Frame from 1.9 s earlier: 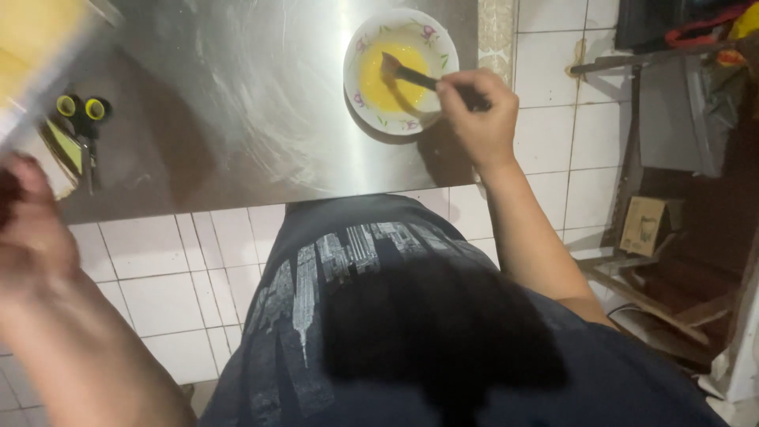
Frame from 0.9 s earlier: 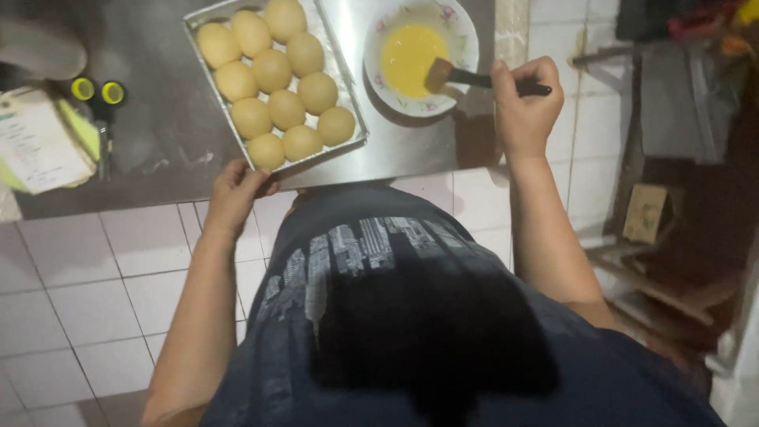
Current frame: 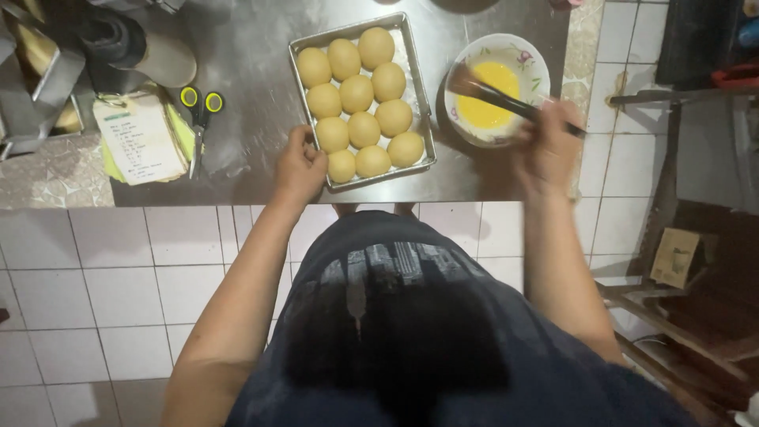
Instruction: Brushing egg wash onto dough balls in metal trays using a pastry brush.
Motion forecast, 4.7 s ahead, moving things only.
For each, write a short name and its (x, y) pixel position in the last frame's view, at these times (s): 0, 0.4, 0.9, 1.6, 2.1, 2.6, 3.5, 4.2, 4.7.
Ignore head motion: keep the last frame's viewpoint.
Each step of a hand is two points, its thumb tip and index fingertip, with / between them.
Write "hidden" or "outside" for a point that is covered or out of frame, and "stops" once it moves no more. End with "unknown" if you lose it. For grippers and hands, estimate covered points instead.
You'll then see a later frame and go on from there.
black-handled pastry brush: (515, 106) (346, 58) (432, 46) (519, 72) (518, 125) (550, 118) (564, 128) (398, 86) (427, 85)
right hand: (538, 100)/(552, 115) (353, 44)/(370, 53) (436, 29)/(453, 43) (524, 68)/(537, 82) (505, 122)/(507, 127) (562, 111)/(558, 121) (597, 129)/(596, 139) (409, 71)/(413, 83) (438, 74)/(444, 86)

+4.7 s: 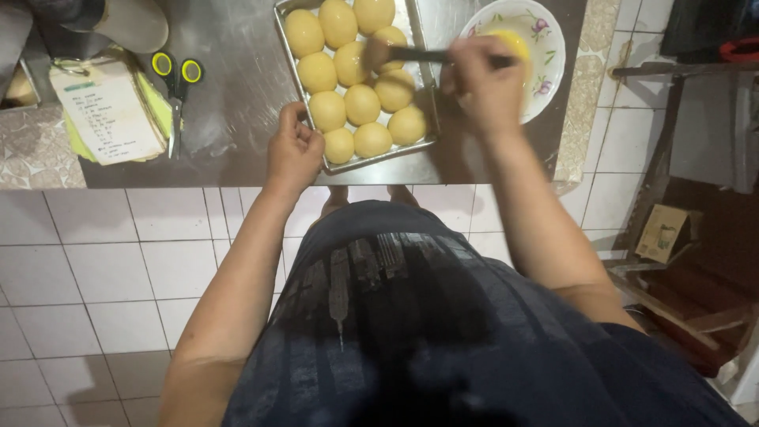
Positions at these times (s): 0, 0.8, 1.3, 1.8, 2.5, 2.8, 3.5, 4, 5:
black-handled pastry brush: (436, 56) (536, 111) (562, 113) (574, 112) (384, 108) (470, 99) (448, 128) (397, 143) (534, 94)
metal tray of dough balls: (355, 72) (357, 74) (359, 72) (360, 73) (360, 76) (361, 74) (359, 77) (361, 76) (281, 157)
left hand: (315, 134)/(309, 111) (314, 129)/(310, 106) (316, 128)/(311, 103) (316, 127)/(311, 102) (315, 131)/(308, 103) (315, 131)/(309, 103) (313, 131)/(308, 104) (314, 130)/(310, 105) outside
right hand: (450, 43)/(456, 57) (552, 97)/(550, 108) (581, 109)/(576, 116) (604, 115)/(597, 123) (401, 95)/(403, 102) (486, 88)/(488, 100) (456, 116)/(458, 124) (409, 129)/(412, 135) (543, 91)/(548, 94)

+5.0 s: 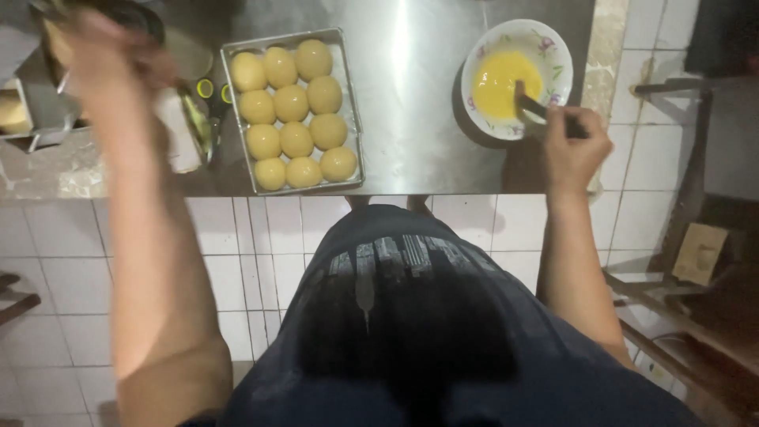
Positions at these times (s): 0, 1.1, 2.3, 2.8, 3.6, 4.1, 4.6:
black-handled pastry brush: (546, 114) (557, 83) (658, 95) (580, 117) (463, 151) (544, 142) (550, 133)
metal tray of dough balls: hidden hidden (454, 160) (449, 160) (450, 162) (440, 150) (440, 150)
floral bowl of egg wash: (516, 79) (556, 52) (567, 115) stops
left hand: (145, 32)/(144, 33) outside (431, 224)/(411, 203) (418, 216)/(411, 203) stops
right hand: (554, 111)/(559, 114) (589, 90)/(575, 93) (649, 79)/(641, 91) (455, 136)/(477, 134) (471, 142)/(475, 149) (557, 142)/(553, 140) (574, 118)/(569, 131)

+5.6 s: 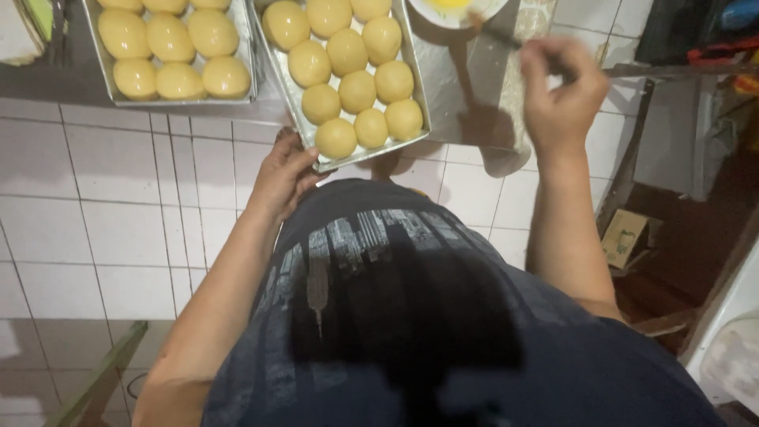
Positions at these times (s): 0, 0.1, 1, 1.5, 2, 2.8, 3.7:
black-handled pastry brush: (517, 44) (527, 26) (426, 88) (481, 60) (499, 18) (385, 125) (541, 44)
metal tray of dough balls: (344, 69) (346, 71) (344, 75) (347, 68) (345, 63) (353, 73) (320, 74)
left hand: (317, 149)/(313, 132) (317, 150)/(313, 133) (320, 153)/(311, 136) (317, 152)/(312, 137) (316, 154)/(312, 135) (316, 147)/(311, 131) (301, 179)/(292, 146)
right hand: (532, 49)/(529, 50) (551, 25)/(547, 31) (443, 75)/(447, 81) (496, 49)/(497, 60) (509, 10)/(511, 14) (400, 110)/(401, 117) (592, 39)/(576, 47)

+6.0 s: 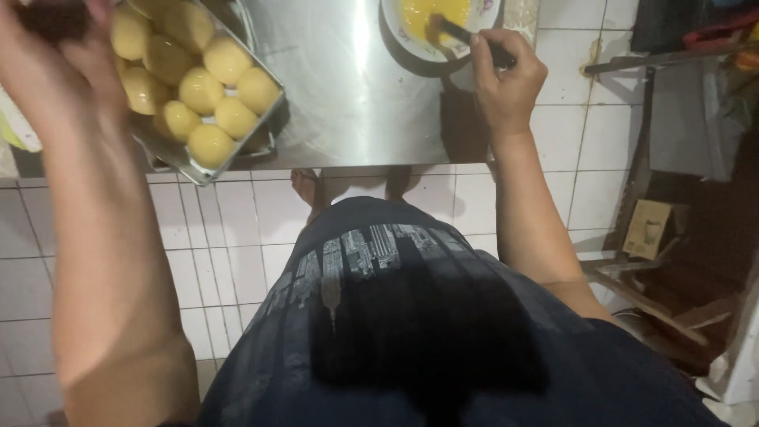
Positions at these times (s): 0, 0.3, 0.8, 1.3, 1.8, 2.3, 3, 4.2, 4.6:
black-handled pastry brush: (471, 39) (499, 32) (472, 60) (389, 100) (380, 149) (424, 144) (478, 64) (401, 168) (470, 144)
metal tray of dough balls: hidden (311, 88) (355, 135) (362, 134) (365, 136) (367, 134) (362, 126) (361, 119) (362, 119)
right hand: (484, 37)/(484, 34) (512, 34)/(510, 34) (507, 46)/(499, 53) (397, 89)/(402, 85) (391, 137)/(392, 138) (426, 154)/(431, 151) (461, 59)/(473, 62) (416, 153)/(415, 157) (479, 134)/(482, 139)

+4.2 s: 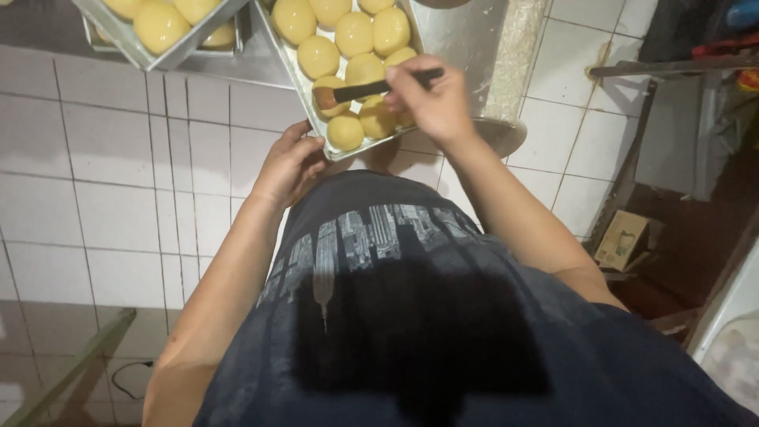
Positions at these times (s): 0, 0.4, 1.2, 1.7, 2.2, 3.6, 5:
black-handled pastry brush: (377, 87) (457, 67) (376, 135) (523, 73) outside outside outside
metal tray of dough balls: (350, 57) (351, 57) (356, 65) (357, 65) (358, 48) outside outside
metal tray of dough balls: hidden hidden hidden hidden hidden outside (358, 68)
left hand: (322, 138)/(321, 122) (322, 139)/(319, 122) (302, 117)/(321, 122) (333, 148)/(317, 123) (299, 146)/(294, 113) outside (313, 119)/(313, 135)
right hand: (396, 69)/(394, 77) (469, 55)/(472, 64) (379, 128)/(378, 131) (548, 59)/(549, 69) outside outside outside

